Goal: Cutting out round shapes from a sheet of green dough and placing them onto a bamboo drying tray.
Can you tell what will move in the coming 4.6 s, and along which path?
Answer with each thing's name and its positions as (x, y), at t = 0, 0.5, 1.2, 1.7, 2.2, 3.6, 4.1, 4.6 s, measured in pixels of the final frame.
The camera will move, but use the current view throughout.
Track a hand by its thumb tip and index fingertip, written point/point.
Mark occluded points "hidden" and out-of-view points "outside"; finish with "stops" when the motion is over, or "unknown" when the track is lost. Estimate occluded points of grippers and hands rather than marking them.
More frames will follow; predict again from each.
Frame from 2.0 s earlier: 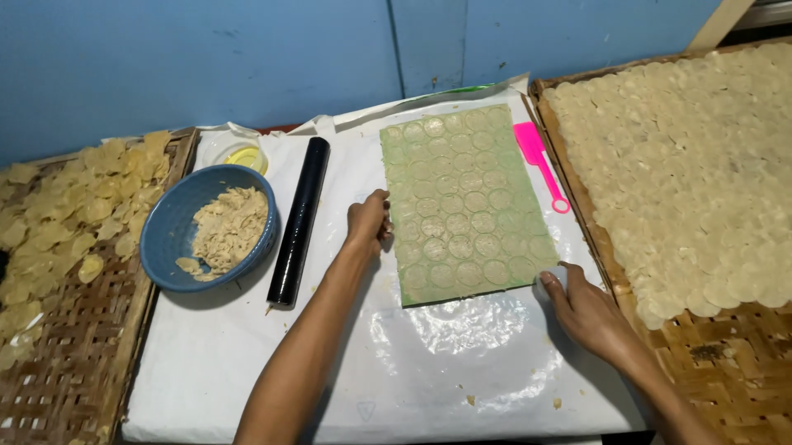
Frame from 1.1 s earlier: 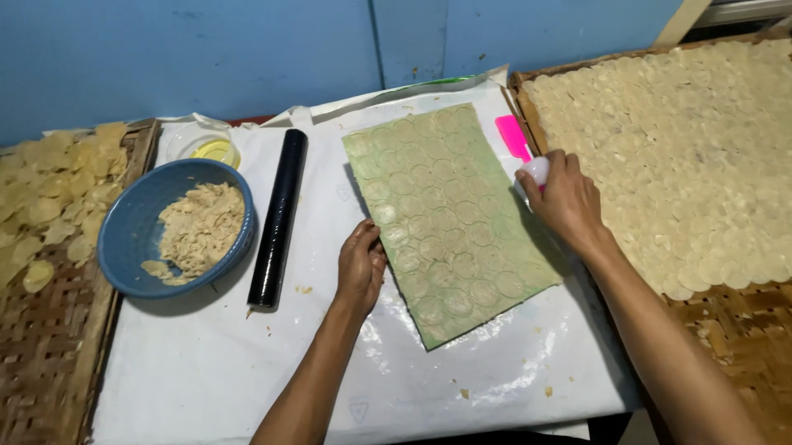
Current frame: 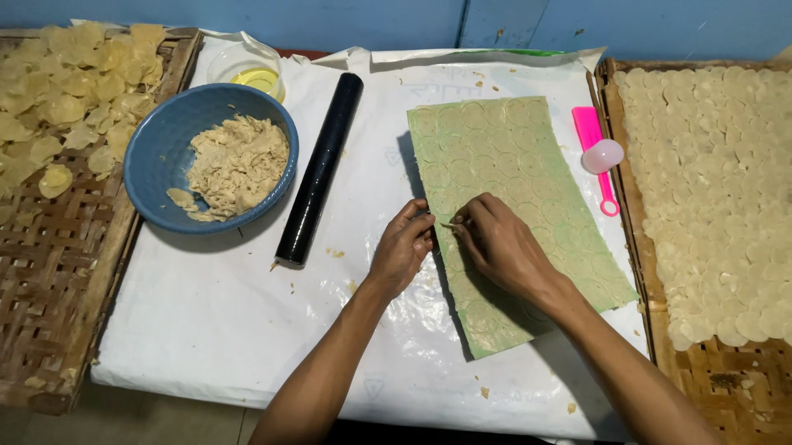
green sheet covered with cut dough: (507, 205) (508, 206) (498, 211) (524, 213) (561, 305) (598, 341) (594, 349) (609, 356)
thin dough round: (449, 224) (449, 226) (546, 251) (681, 377) (700, 362) (697, 355) stops
thin dough round: hidden hidden hidden (458, 212) (493, 285) (505, 328) (531, 326) (545, 342)
left hand: (432, 216)/(432, 205) (425, 208)/(434, 206) (430, 221)/(435, 202) (444, 232)/(459, 237) (483, 303)/(500, 294) (494, 352)/(513, 340) (487, 359)/(502, 340) (516, 365)/(533, 352)
right hand: (462, 229)/(462, 220) (457, 229)/(459, 227) (561, 256)/(553, 249) (701, 385)/(689, 373) (716, 370)/(720, 362) (535, 339)/(527, 313) (535, 332)/(536, 329) (551, 348)/(547, 344)

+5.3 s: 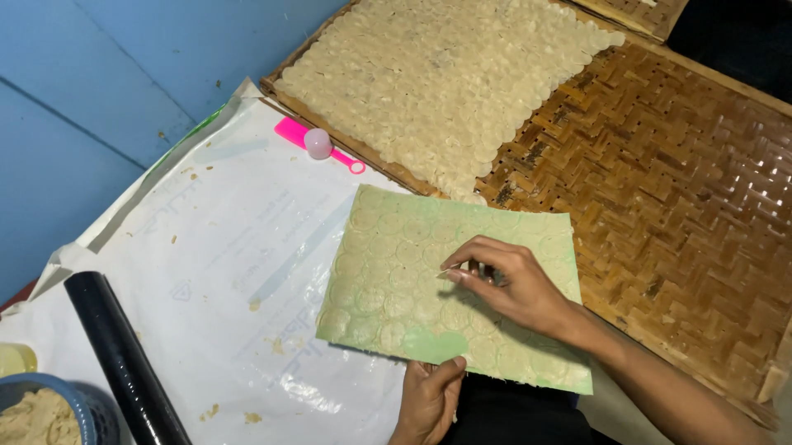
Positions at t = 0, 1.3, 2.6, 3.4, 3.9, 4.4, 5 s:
green sheet covered with cut dough: (453, 287) (450, 287) (460, 278) (467, 291) (464, 289) (468, 286) (471, 286)
thin dough round: (445, 273) (463, 182) hidden hidden hidden hidden hidden
thin dough round: (398, 304) (404, 294) (403, 305) (426, 283) (469, 182) (464, 181) hidden
thin dough round: hidden (417, 236) (419, 241) (429, 241) (431, 235) stops
thin dough round: hidden (409, 264) (415, 265) (424, 267) (423, 259) (427, 259) (430, 260)
left hand: (461, 367)/(453, 328) (459, 383)/(461, 381) (468, 384)/(466, 365) (473, 388)/(470, 362) (468, 380)/(460, 353) (473, 376)/(470, 352) (474, 380)/(467, 348)
right hand: (453, 279)/(447, 273) (468, 181)/(468, 175) (403, 312)/(404, 307) (440, 280)/(434, 273) (479, 179)/(478, 172) (474, 174)/(471, 161) (437, 231)/(436, 227)

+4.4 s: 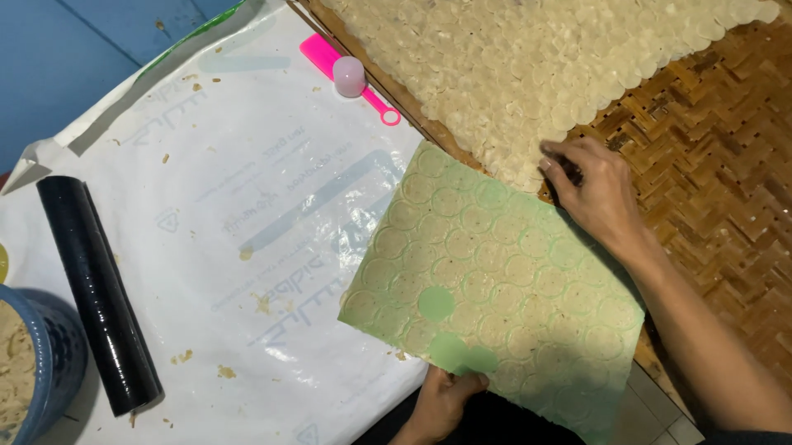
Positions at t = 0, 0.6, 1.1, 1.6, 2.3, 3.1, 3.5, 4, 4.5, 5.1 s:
thin dough round: (475, 220) (480, 221) (481, 221) (479, 222) (531, 186) (563, 149) (561, 150) (561, 150) (561, 150) hidden
thin dough round: (460, 246) (464, 247) (463, 246) (463, 247) (462, 242) (460, 241) (460, 241) (468, 241) (484, 244) (565, 155)
right hand: (546, 164)/(547, 146) (485, 224)/(484, 217) (483, 223)/(486, 218) (485, 224)/(488, 216) (539, 189)/(538, 180) (566, 146)/(575, 137) (482, 233)/(478, 219) (473, 248)/(476, 240) (502, 249)/(498, 236) (578, 153)/(582, 146)

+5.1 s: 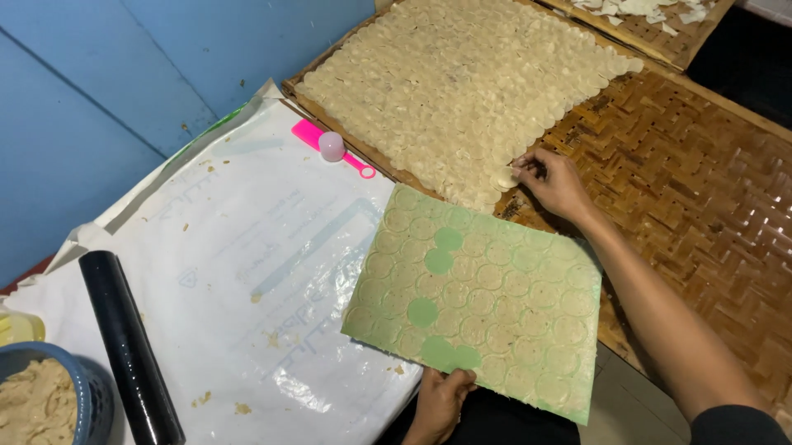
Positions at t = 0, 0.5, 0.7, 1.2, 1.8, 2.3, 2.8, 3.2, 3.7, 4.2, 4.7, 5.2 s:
green sheet covered with cut dough: (475, 298) (471, 298) (468, 298) (475, 292) (483, 296) (498, 308) stops
thin dough round: (506, 177) (514, 163) (515, 161) hidden hidden hidden hidden hidden hidden hidden hidden hidden
thin dough round: (422, 229) (419, 228) (416, 227) (425, 221) (435, 227) (441, 234) (443, 232) (446, 226) (444, 222) (445, 239) (522, 173) (522, 167)
thin dough round: (411, 251) (407, 251) (408, 249) (417, 241) (427, 249) (433, 256) stops
left hand: (468, 376)/(468, 356) (462, 377)/(457, 351) (460, 378)/(455, 351) (461, 374)/(452, 343) (477, 379)/(473, 351) (491, 391)/(484, 364) (485, 393)/(481, 362) (487, 394)/(479, 360) (482, 392)/(474, 361) (486, 396)/(487, 366) stops
right hand: (515, 174)/(518, 168) (520, 161)/(521, 156) (523, 162)/(526, 144) (562, 189)/(569, 167) (560, 236)/(561, 216) (489, 242)/(477, 229) (448, 226)/(444, 214) (446, 226)/(452, 223) (445, 225)/(447, 223) (452, 239)/(448, 234) (528, 169)/(529, 165) (534, 159)/(536, 151)

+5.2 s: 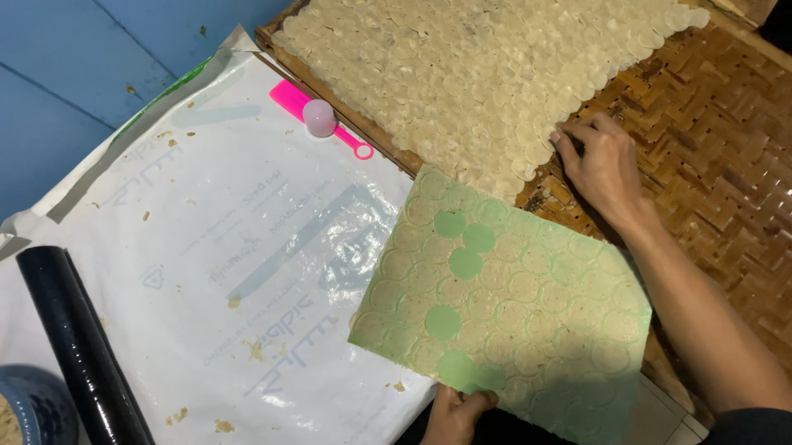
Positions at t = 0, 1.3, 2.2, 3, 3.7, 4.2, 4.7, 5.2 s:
thin dough round: (436, 250) (438, 254) (561, 132) (567, 132) (567, 132) (567, 132) hidden hidden
thin dough round: (509, 248) hidden (511, 243) (512, 247) (513, 245) (524, 250) (578, 148) (587, 116)
right hand: (559, 139)/(561, 129) (453, 263)/(450, 250) (576, 127)/(579, 120) (557, 148)/(555, 130) (518, 249)/(517, 240) (539, 247)/(528, 241) (591, 142)/(589, 132) (588, 112)/(588, 102)

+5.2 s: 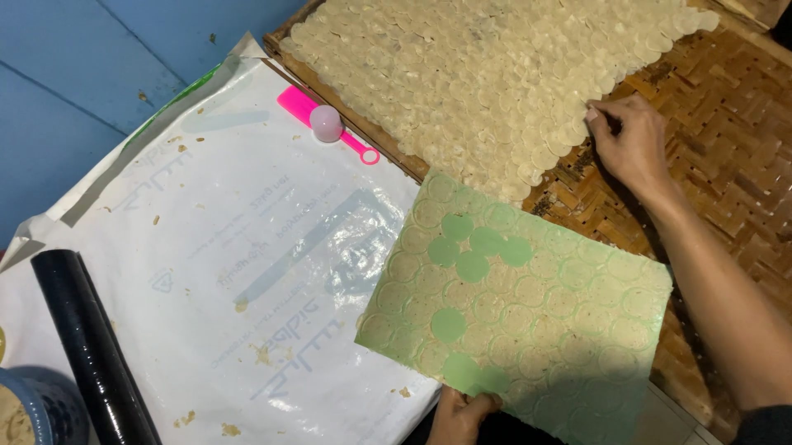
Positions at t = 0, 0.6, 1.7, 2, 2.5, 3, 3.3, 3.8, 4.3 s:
thin dough round: (428, 215) (432, 213) (432, 213) (432, 214) (431, 214) (431, 213) (433, 213) (442, 217) (588, 154)
left hand: (490, 405)/(491, 381) (493, 405)/(488, 368) (496, 405)/(487, 365) (495, 405)/(492, 368) (496, 404)/(490, 371) (496, 406)/(490, 371) (497, 405)/(490, 367) (497, 405)/(487, 360) (498, 416)/(501, 381)
right hand: (593, 117)/(593, 107) (439, 221)/(436, 201) (449, 212)/(446, 198) (440, 220)/(436, 207) (437, 219)/(440, 198) (434, 217)/(436, 214) (430, 222)/(431, 211) (452, 219)/(446, 207) (591, 156)/(597, 149)

